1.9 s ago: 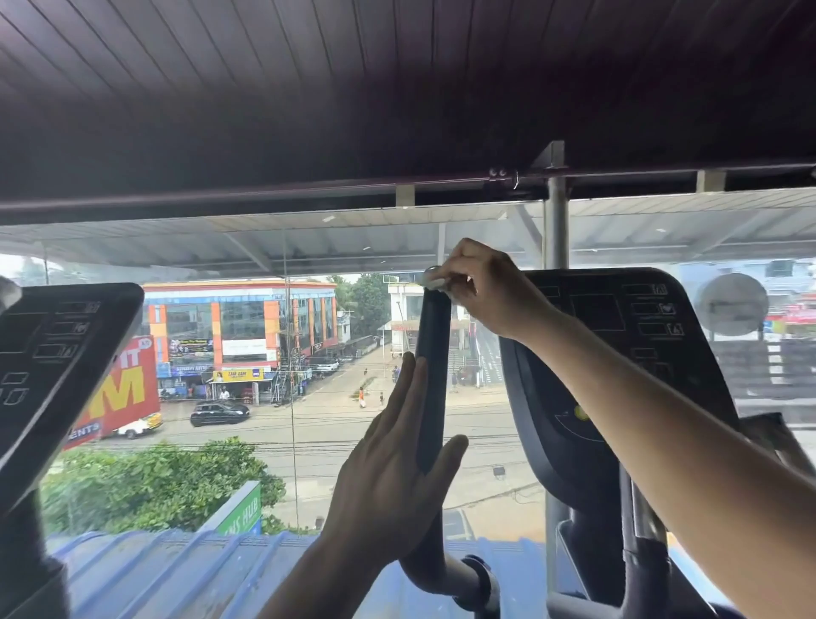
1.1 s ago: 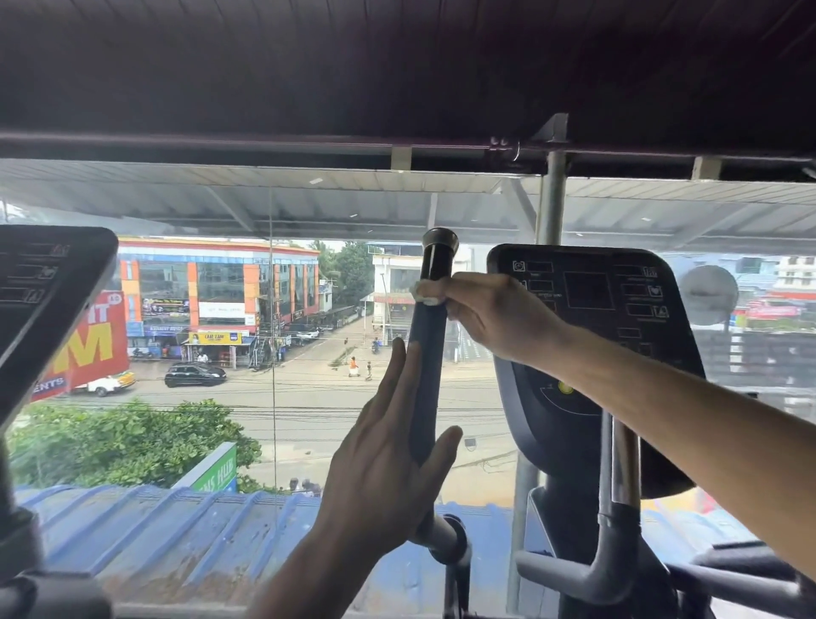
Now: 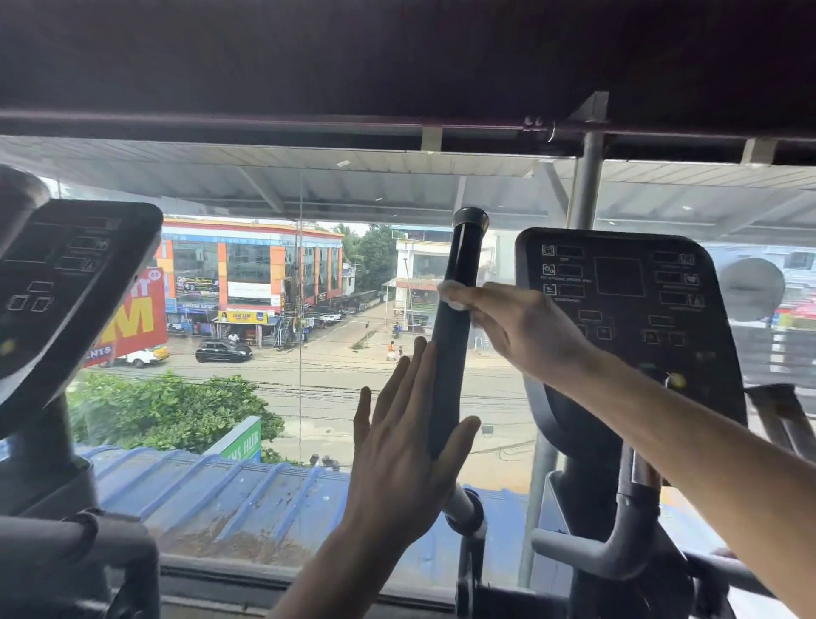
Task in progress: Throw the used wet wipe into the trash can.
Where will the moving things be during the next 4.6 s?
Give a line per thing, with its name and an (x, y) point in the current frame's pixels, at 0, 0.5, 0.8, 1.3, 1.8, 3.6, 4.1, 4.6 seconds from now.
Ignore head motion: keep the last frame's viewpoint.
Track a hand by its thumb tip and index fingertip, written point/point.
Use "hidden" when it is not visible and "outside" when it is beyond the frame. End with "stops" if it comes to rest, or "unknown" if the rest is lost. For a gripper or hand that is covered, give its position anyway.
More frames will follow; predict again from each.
white wet wipe: (453, 294) (443, 290) (433, 312) (487, 258) (490, 238) hidden hidden hidden
left hand: (474, 420)/(435, 342) (468, 429)/(428, 356) (466, 432)/(429, 360) (482, 411)/(450, 326) (472, 413)/(446, 335) unknown
right hand: (470, 306)/(448, 281) (470, 297)/(443, 285) (456, 291)/(437, 296) (478, 264)/(470, 260) (477, 244)/(480, 241) unknown

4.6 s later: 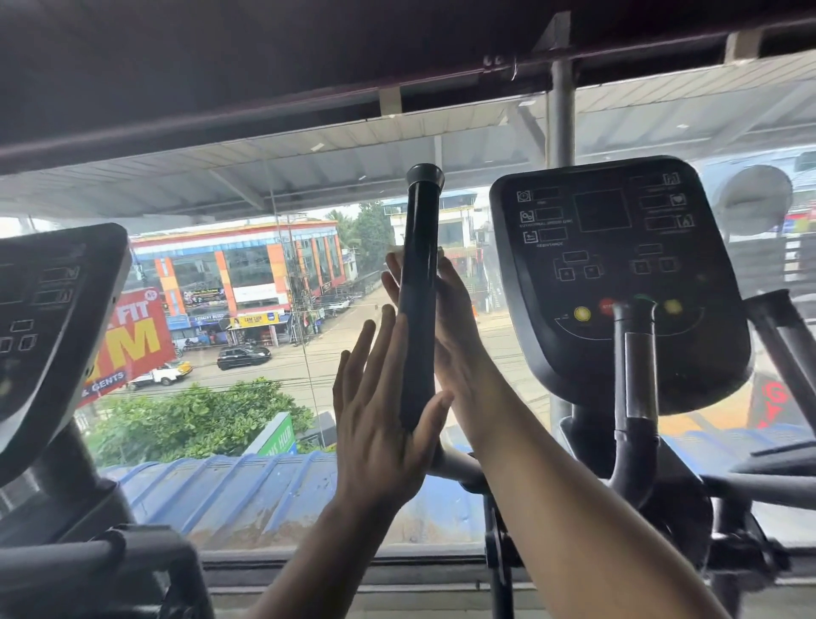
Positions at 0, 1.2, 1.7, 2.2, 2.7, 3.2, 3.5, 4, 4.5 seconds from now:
white wet wipe: hidden (434, 334) (436, 355) (441, 294) (404, 278) (403, 276) (390, 301) (394, 315) (406, 383)
left hand: (439, 383)/(397, 320) (437, 424)/(391, 354) (361, 334)/(368, 285) (424, 236)/(457, 197) (428, 225)/(470, 189) stops
right hand: (418, 263)/(409, 261) (444, 334)/(439, 327) (451, 364)/(442, 360) (459, 294)/(435, 275) (412, 280)/(404, 271) (417, 284)/(406, 282) (405, 311)/(397, 308) (408, 296)/(408, 306) (437, 383)/(416, 380)

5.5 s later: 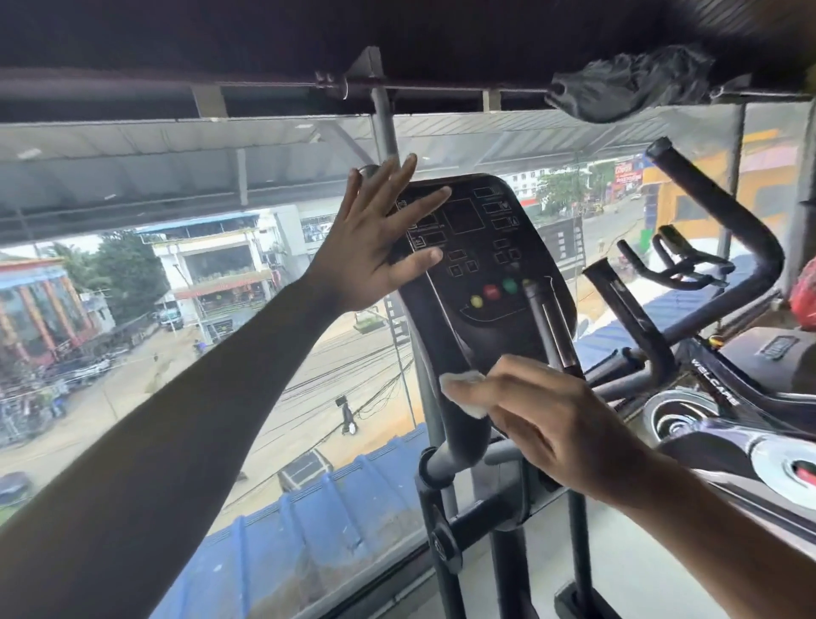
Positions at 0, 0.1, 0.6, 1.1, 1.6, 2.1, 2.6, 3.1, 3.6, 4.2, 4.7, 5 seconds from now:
white wet wipe: (464, 391) (477, 367) (484, 356) (447, 348) (443, 355) (383, 358) (404, 403) (401, 395) (436, 320) (462, 367) (517, 384) (467, 439)
left hand: (439, 246)/(441, 189) (438, 242)/(439, 189) (434, 236)/(432, 196) (417, 233)/(421, 195) (430, 224)/(419, 194) (428, 226)/(409, 195) (428, 228)/(408, 195) (425, 228)/(408, 195) (411, 227)/(401, 196) (408, 238)/(396, 193) (462, 290)/(441, 233) (434, 279)/(426, 234)
right hand: (484, 397)/(453, 373) (487, 356)/(462, 332) (486, 346)/(472, 344) (448, 330)/(436, 319) (444, 349)/(437, 347) (403, 344)/(390, 339) (413, 381)/(408, 378) (409, 371)/(406, 372) (437, 327)/(441, 334) (465, 382)/(465, 361) (507, 394)/(511, 369) (483, 458)/(467, 438)

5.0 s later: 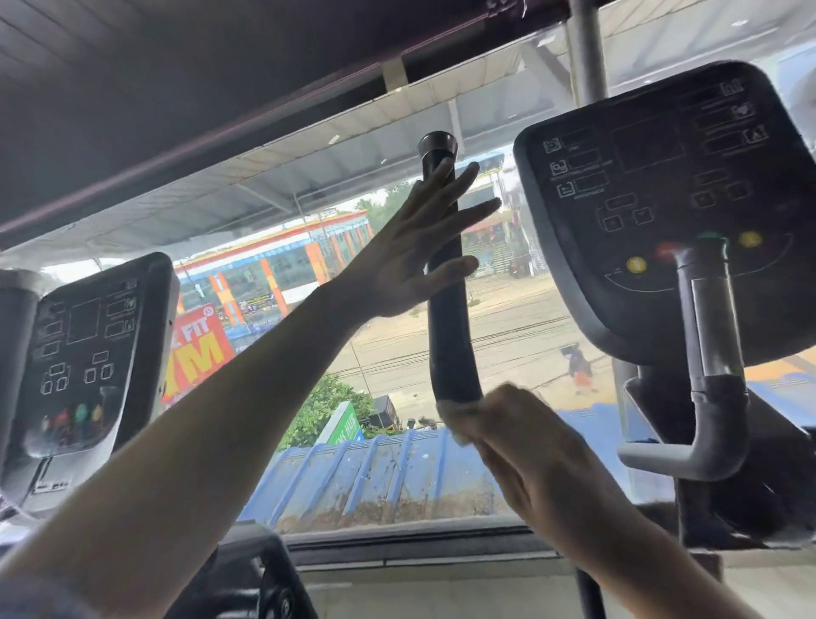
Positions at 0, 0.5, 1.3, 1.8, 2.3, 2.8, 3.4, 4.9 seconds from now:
white wet wipe: (456, 419) (437, 346) (436, 376) (436, 368) (430, 307) (532, 437) (516, 428) (511, 422)
left hand: (474, 251)/(486, 198) (480, 244)/(493, 192) (461, 239)/(497, 194) (445, 215)/(494, 177) (458, 209)/(495, 176) (473, 252)/(482, 195) (494, 331)/(475, 256) (488, 358)/(474, 289)
right hand: (475, 441)/(451, 417) (448, 360)/(442, 355) (441, 407)/(434, 396) (449, 377)/(436, 377) (443, 357)/(426, 348) (556, 436)/(532, 414) (531, 426)/(513, 423) (535, 438)/(518, 422)

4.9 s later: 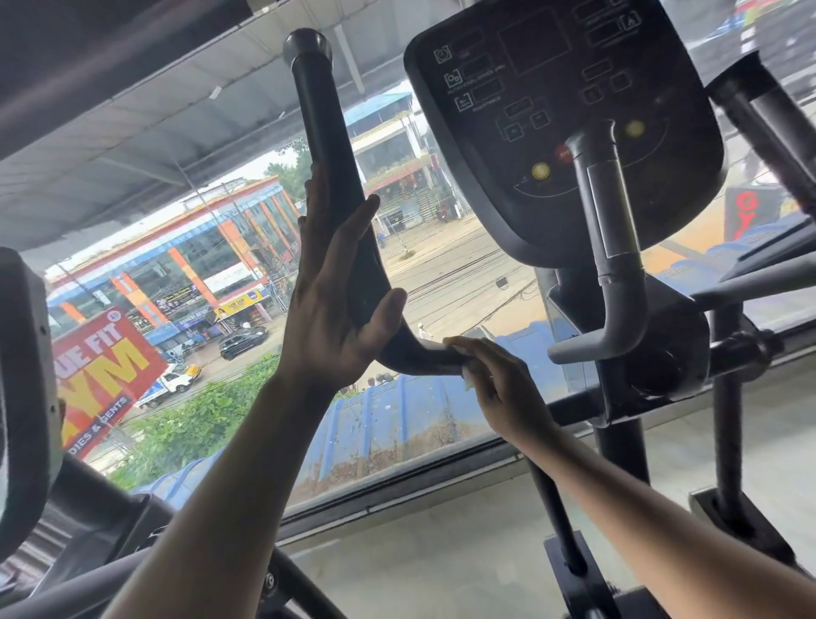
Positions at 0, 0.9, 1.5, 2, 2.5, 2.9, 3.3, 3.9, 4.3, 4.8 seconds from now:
white wet wipe: (446, 347) hidden hidden (463, 381) (454, 375) (479, 406) (456, 422) (402, 387) (426, 338) (437, 334)
left hand: (402, 279)/(376, 211) (405, 277)/(382, 210) (403, 274)/(383, 205) (403, 272)/(386, 211) (397, 272)/(388, 214) (344, 278)/(360, 200) (394, 312)/(393, 253) (449, 318)/(464, 284) (462, 305)/(484, 281) (487, 315)/(511, 290)
right hand: (470, 357)/(453, 346) (475, 350)/(478, 365) (434, 339)/(436, 349) (466, 383)/(470, 371) (456, 390)/(457, 369) (479, 410)/(494, 390) (469, 413)/(471, 402) (406, 383)/(406, 382) (433, 336)/(431, 332) (443, 337)/(436, 329)

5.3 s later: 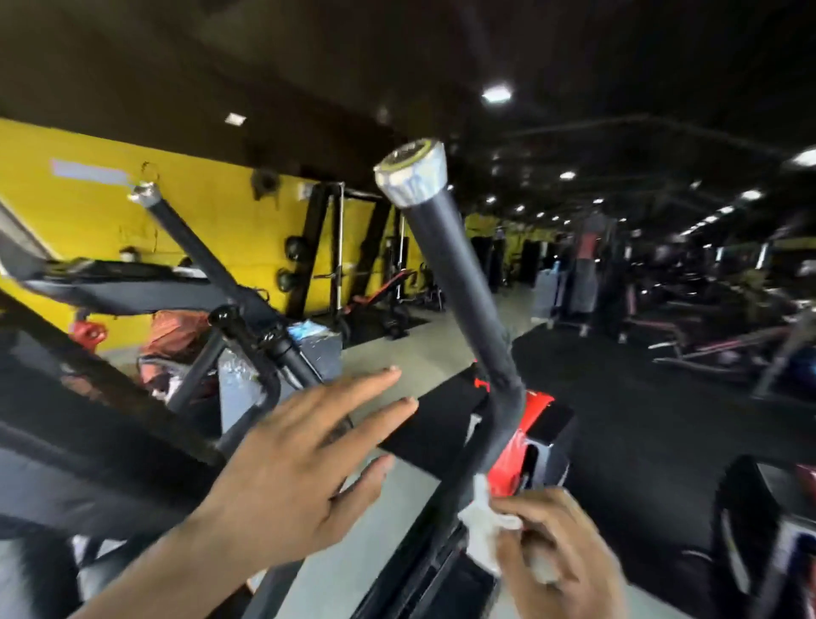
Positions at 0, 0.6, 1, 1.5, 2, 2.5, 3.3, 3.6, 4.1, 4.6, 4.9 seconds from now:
white wet wipe: (483, 526) (482, 337) (487, 350) (471, 294) (462, 316) (482, 428) (507, 453) (529, 410) (498, 398) (468, 460) (492, 432)
left hand: (384, 455)/(403, 397) (467, 269)/(503, 173) (432, 257)/(492, 189) (448, 255)/(509, 152) (417, 261)/(478, 141) (443, 329)/(506, 240) (449, 321)/(505, 220) (444, 321)/(505, 245) (441, 322)/(501, 244) (441, 324)/(497, 243) (443, 328)/(496, 243)
right hand: (497, 509)/(489, 519) (489, 337)/(487, 324) (493, 348)/(494, 346) (490, 273)/(485, 248) (482, 338)/(457, 324) (500, 463)/(479, 452) (507, 468)/(498, 469) (547, 418)/(538, 410) (508, 415)/(491, 412) (470, 470)/(463, 454) (504, 456)/(487, 431)

